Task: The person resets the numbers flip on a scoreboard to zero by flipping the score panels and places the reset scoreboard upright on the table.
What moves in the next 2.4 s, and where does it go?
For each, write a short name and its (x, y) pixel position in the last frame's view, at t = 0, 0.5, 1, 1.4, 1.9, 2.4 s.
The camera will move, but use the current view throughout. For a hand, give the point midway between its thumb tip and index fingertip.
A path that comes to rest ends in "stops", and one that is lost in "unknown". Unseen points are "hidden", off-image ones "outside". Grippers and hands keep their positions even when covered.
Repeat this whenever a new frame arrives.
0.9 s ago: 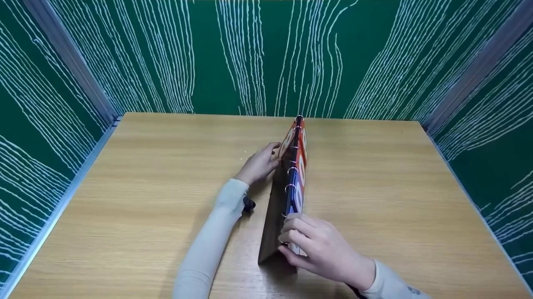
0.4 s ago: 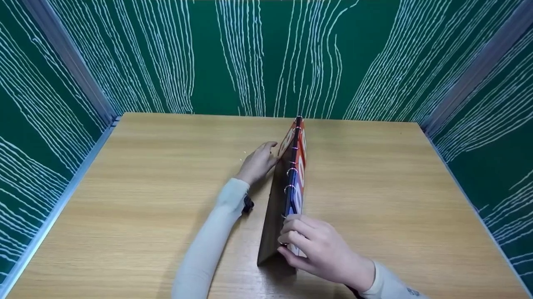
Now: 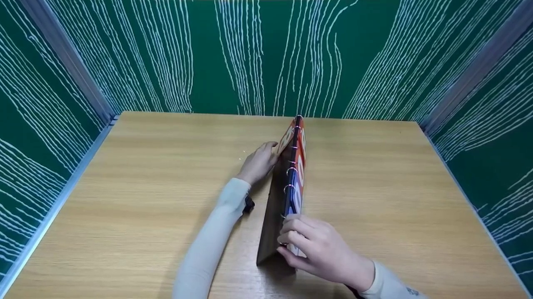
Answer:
red number 8 flip card: (286, 137) (282, 134) (275, 131) (271, 125) (274, 109) (296, 101)
left hand: (288, 146) (280, 145) (270, 139) (259, 126) (267, 105) (305, 114)

